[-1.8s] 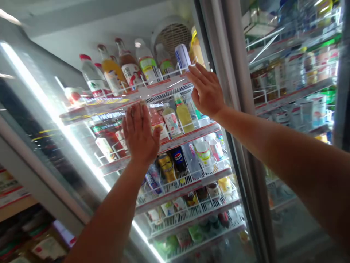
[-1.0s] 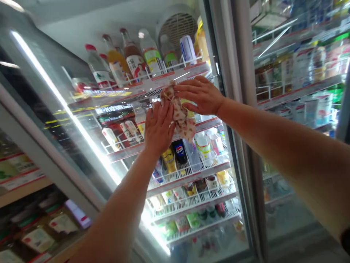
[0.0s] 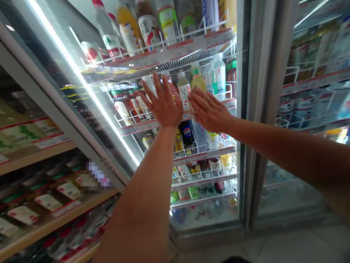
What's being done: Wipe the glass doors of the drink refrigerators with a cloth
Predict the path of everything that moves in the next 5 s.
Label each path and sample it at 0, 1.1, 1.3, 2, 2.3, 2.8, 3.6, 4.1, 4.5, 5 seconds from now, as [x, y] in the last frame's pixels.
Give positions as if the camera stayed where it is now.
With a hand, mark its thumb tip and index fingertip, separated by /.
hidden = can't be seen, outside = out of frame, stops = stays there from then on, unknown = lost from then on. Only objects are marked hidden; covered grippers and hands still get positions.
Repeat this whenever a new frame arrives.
beige patterned cloth: [193, 102] [234, 108] [306, 41] outside outside outside [319, 69] [317, 68] [306, 46] [321, 8]
left hand: [176, 95]/[164, 76] [175, 94]/[162, 74] [174, 88]/[159, 74] [310, 66]/[310, 38] [312, 63]/[306, 38] [306, 66]/[304, 39] [312, 74]/[321, 55] [309, 77]/[329, 56] [314, 48]/[315, 23] [326, 30]/[323, 4]
right hand: [200, 109]/[189, 95] [240, 114]/[227, 110] [298, 59]/[295, 35] outside outside outside outside outside stops

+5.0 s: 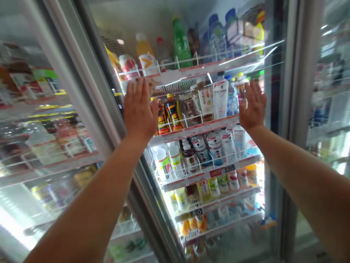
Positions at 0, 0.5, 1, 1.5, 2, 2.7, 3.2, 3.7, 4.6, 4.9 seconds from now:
beige patterned cloth: [143, 89] [153, 92] [166, 100] [183, 107] [167, 84] [170, 99] [182, 120] [190, 136] [182, 126] [149, 87]
left hand: [159, 104]/[153, 84] [168, 107]/[163, 81] [174, 118]/[171, 93] [183, 120]/[190, 100] [177, 107]/[178, 83] [179, 124]/[181, 101] [183, 138]/[189, 118] [185, 146]/[197, 130] [182, 141]/[189, 121] [169, 114]/[164, 89]

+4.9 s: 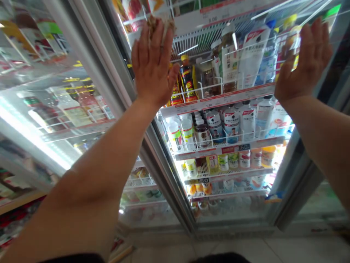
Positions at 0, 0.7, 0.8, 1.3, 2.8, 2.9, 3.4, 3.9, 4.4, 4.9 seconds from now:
beige patterned cloth: [157, 31] [184, 53] [184, 56] [186, 63] [250, 50] [283, 15] [285, 18] outside [306, 18] [281, 10]
left hand: [183, 73]/[178, 36] [199, 91]/[202, 56] [199, 94]/[201, 61] [201, 99]/[200, 66] [202, 78]/[197, 49] [202, 78]/[200, 48] [201, 79]/[195, 49] [200, 79]/[194, 49] [198, 79]/[193, 50] [198, 80]/[197, 48]
right hand: [289, 56]/[304, 27] [288, 61]/[307, 26] [285, 64]/[307, 26] [285, 66]/[307, 28] [261, 48]/[255, 30] [279, 25]/[271, 8] [268, 50]/[263, 32] [266, 48]/[267, 16] [283, 48]/[290, 8] [267, 43]/outside

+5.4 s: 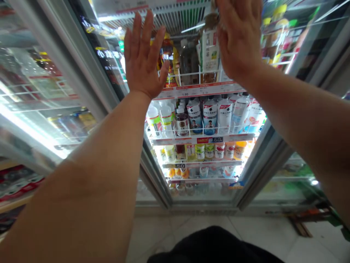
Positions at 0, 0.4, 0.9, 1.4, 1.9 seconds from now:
beige patterned cloth: [220, 15] [217, 17] [225, 51] [241, 51] [269, 35]
right hand: [216, 39]/[210, 6] [214, 46]/[208, 21] [228, 64]/[220, 40] [241, 69]/[233, 46] [264, 61]/[265, 33]

